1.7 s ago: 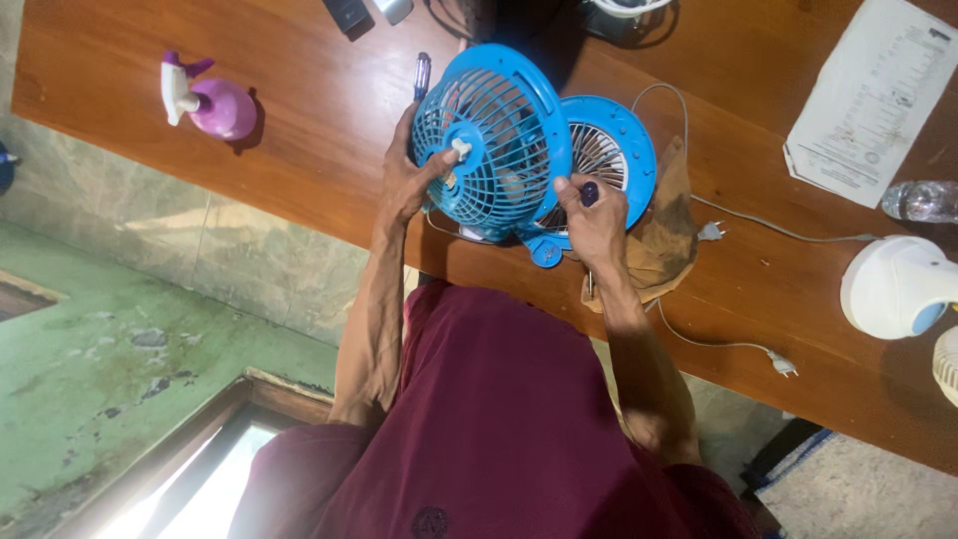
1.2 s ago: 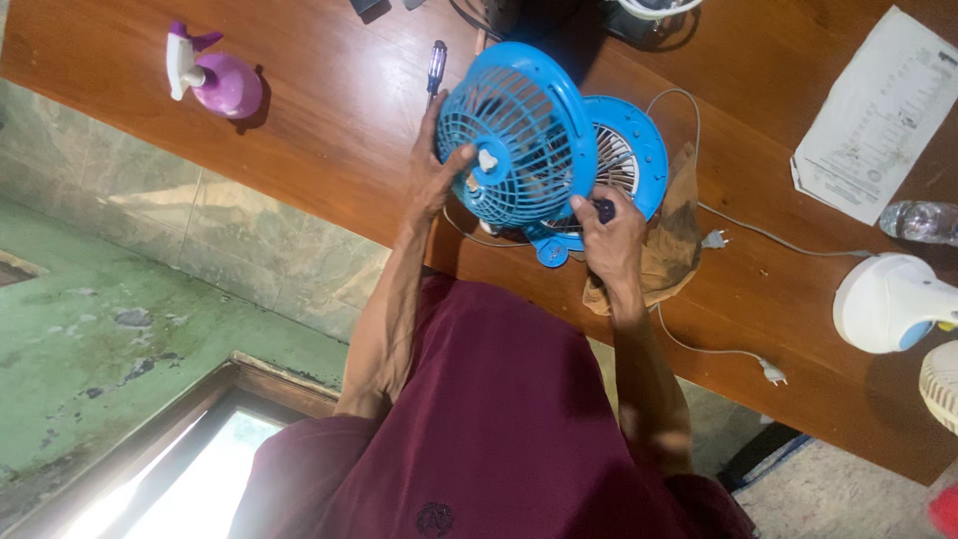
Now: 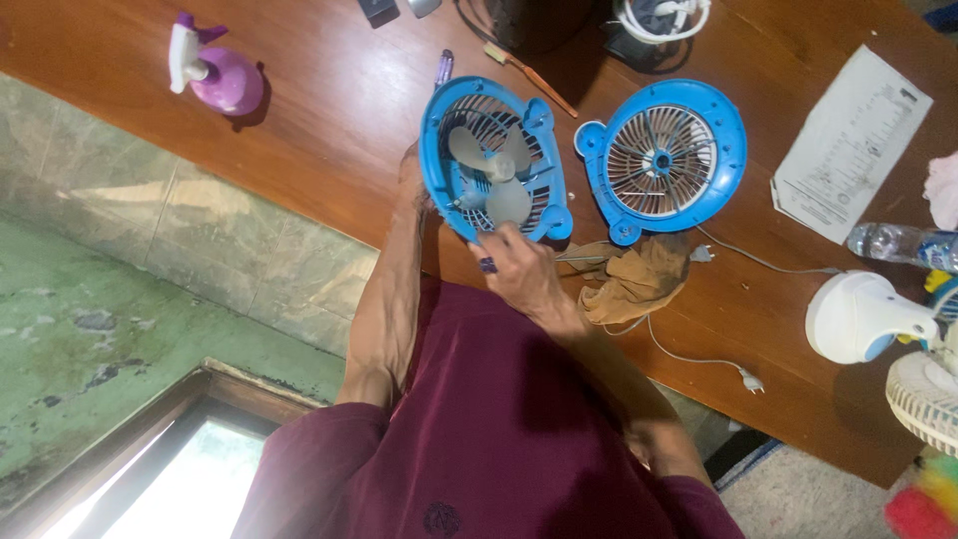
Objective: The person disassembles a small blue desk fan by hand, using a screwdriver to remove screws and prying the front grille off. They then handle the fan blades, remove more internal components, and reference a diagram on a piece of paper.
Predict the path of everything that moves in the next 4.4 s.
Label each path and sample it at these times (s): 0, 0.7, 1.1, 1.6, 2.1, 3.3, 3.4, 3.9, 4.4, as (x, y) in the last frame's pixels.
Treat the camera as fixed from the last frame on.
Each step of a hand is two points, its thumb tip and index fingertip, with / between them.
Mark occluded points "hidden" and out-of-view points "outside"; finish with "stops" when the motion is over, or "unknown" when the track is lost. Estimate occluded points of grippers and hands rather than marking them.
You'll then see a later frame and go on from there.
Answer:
blue fan housing with blades: (494, 165) (490, 179) (484, 184) (488, 185) (491, 184) (492, 189) (489, 188) stops
screwdriver with purple and red handle: (493, 265) (507, 257) (527, 203) (518, 188) (457, 165) (435, 168) (434, 163) (515, 148) (502, 184)
left hand: (409, 123)/(453, 128) (398, 131)/(444, 133) (386, 128)/(429, 126) (409, 142)/(428, 149) (402, 132)/(429, 155) (404, 139)/(423, 171) (401, 139)/(423, 165) (409, 134)/(425, 157) (415, 134)/(420, 168)
right hand: (473, 246)/(477, 233) (475, 262)/(491, 241) (518, 210)/(527, 184) (504, 194)/(515, 166) (466, 180)/(461, 149) (444, 186)/(443, 154) (446, 181)/(446, 149) (492, 143)/(506, 142) (479, 173)/(483, 174)

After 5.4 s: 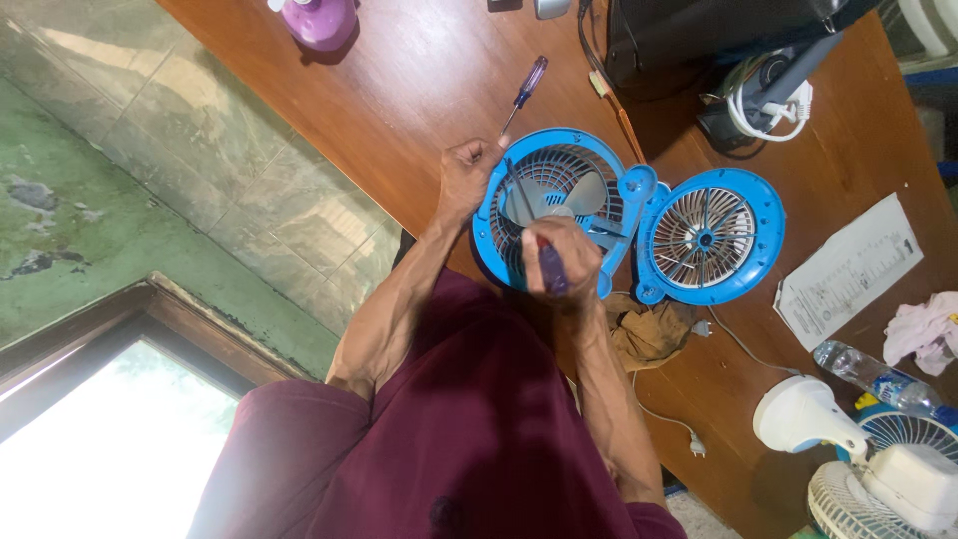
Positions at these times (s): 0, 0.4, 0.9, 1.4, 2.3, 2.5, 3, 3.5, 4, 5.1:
screwdriver with purple and red handle: (542, 243) (562, 233) (578, 229) (572, 227) (575, 228) (575, 228) (574, 228) (573, 228) (575, 227) (565, 281)
left hand: (504, 138)/(501, 165) (504, 138)/(501, 167) (504, 135)/(504, 164) (505, 133)/(507, 161) (505, 133)/(506, 160) (505, 133)/(506, 159) (506, 132)/(507, 157) (506, 133)/(508, 159) (497, 127)/(513, 146) (477, 183)/(486, 204)
right hand: (523, 230)/(525, 233) (537, 195)/(540, 192) (537, 177)/(534, 162) (531, 178)/(526, 162) (536, 178)/(530, 163) (535, 179)/(529, 164) (537, 179)/(529, 165) (531, 177)/(526, 162) (535, 176)/(530, 163) (517, 245)/(508, 234)

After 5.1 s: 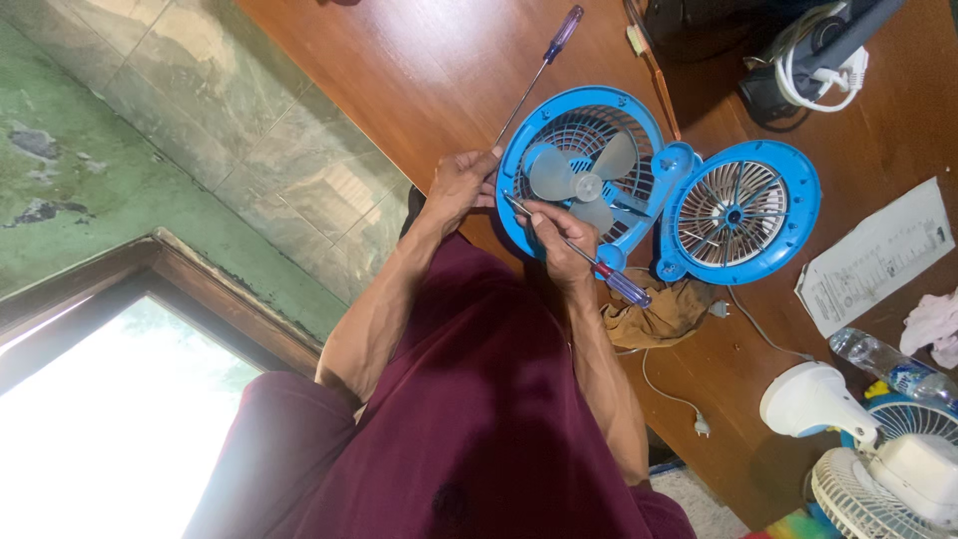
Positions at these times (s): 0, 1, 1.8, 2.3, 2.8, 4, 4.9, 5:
screwdriver with purple and red handle: (584, 256) (585, 247) (589, 247) (603, 241) (598, 245) (581, 250) (596, 246) (601, 246)
left hand: (499, 146)/(506, 170) (508, 150)/(507, 167) (506, 146)/(507, 165) (545, 86)/(536, 121) (539, 85)/(527, 112) (510, 150)/(508, 172) (499, 163)/(507, 165) (499, 156)/(505, 155)
right hand: (537, 215)/(527, 203) (539, 209)/(529, 197) (542, 207)/(534, 192) (568, 190)/(563, 176) (556, 197)/(551, 183) (537, 202)/(531, 190) (559, 197)/(549, 186) (563, 197)/(554, 185)

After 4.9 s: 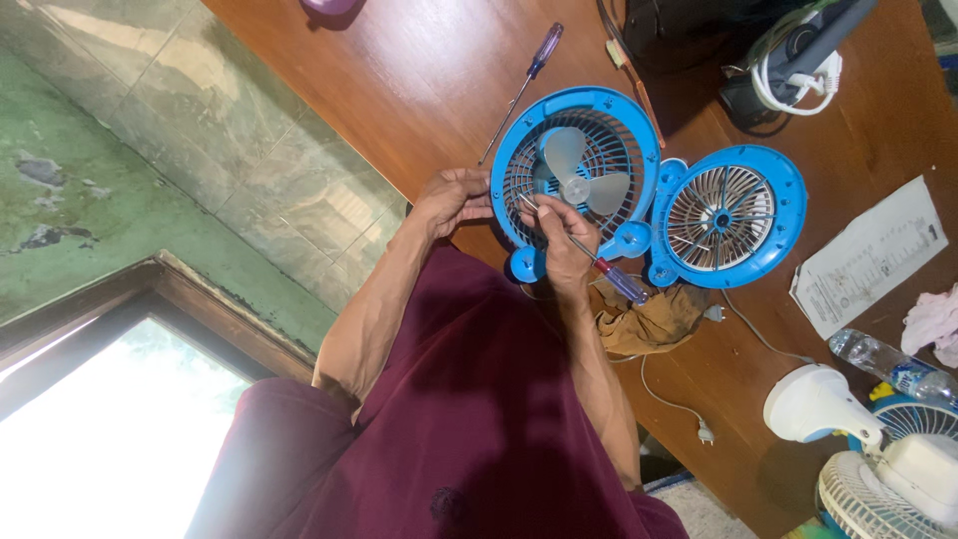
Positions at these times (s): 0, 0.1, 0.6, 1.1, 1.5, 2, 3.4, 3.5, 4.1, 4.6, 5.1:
blue fan housing with blades: (576, 175) (578, 175) (578, 172) (571, 173) (594, 178) stops
screwdriver with purple and red handle: (585, 252) (590, 251) (615, 267) (635, 309) (685, 321) (714, 320) (697, 295) (692, 295) (667, 256) (686, 265) (693, 273)
left hand: (488, 176)/(497, 178) (489, 170)/(494, 169) (500, 142)/(504, 142) (486, 184)/(496, 185) (534, 198)/(521, 183) (656, 242)/(654, 233) (643, 235)/(636, 226) (642, 234)/(639, 224) (640, 248)/(640, 233) (674, 269)/(638, 268) (655, 246)/(650, 243)
right hand: (546, 206)/(537, 196) (550, 205)/(541, 194) (577, 220)/(569, 210) (600, 261)/(593, 249) (657, 267)/(649, 254) (703, 270)/(684, 253) (688, 245)/(648, 235) (680, 245)/(645, 239) (620, 259)/(619, 276) (639, 283)/(631, 289) (642, 275)/(638, 288)

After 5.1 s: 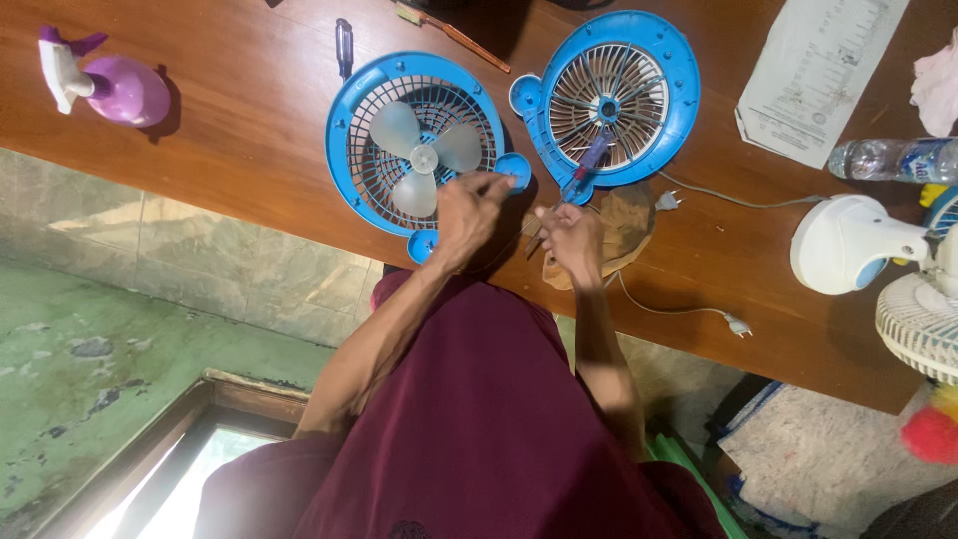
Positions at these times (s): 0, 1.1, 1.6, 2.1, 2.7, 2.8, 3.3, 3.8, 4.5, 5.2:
screwdriver with purple and red handle: (572, 187) (539, 178) stops
left hand: (511, 182)/(510, 182) (538, 147)/(539, 145) (494, 188)/(493, 175) (512, 218)/(498, 180) (497, 211)/(490, 187) (496, 211)/(486, 190) (501, 218)/(484, 183) (510, 204)/(508, 196) (713, 188)/(708, 179) (775, 151)/(787, 129)
right hand: (538, 211)/(544, 225) (527, 167)/(520, 160) (513, 190)/(514, 168) (532, 179)/(533, 176) (520, 187)/(514, 172) (514, 171)/(520, 176) (529, 202)/(531, 202) (567, 211)/(562, 211) (813, 195)/(800, 189) (876, 100)/(874, 88)

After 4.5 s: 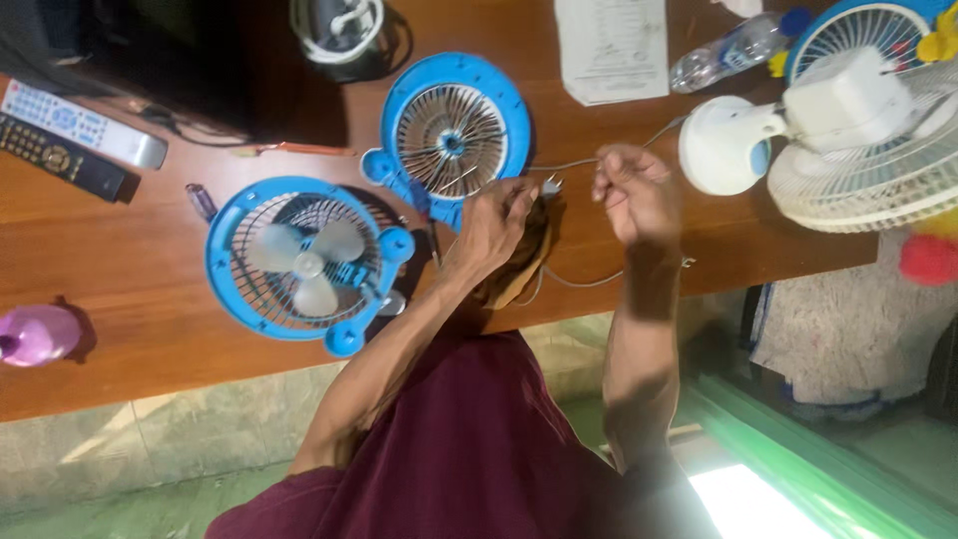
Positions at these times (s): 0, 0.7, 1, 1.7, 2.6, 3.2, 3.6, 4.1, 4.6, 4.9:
blue fan housing with blades: (302, 260) (302, 260) (302, 260) (302, 260) (302, 260) (302, 260) (302, 260) (302, 260) (316, 237) (325, 236)
left hand: (529, 193)/(528, 184) (610, 115)/(610, 91) (597, 116)/(598, 93) (639, 65)/(613, 65) (617, 75)/(622, 67) (622, 112)/(618, 67) (574, 137)/(566, 119) (472, 178)/(464, 163) (313, 248)/(303, 237) (276, 261)/(258, 254)
right hand: (614, 159)/(605, 157) (671, 33)/(664, 23) (655, 43)/(657, 34) (653, 56)/(660, 33) (668, 49)/(670, 36) (661, 57)/(672, 41) (603, 82)/(609, 62) (500, 148)/(498, 131) (400, 212)/(396, 197) (414, 199)/(415, 180)

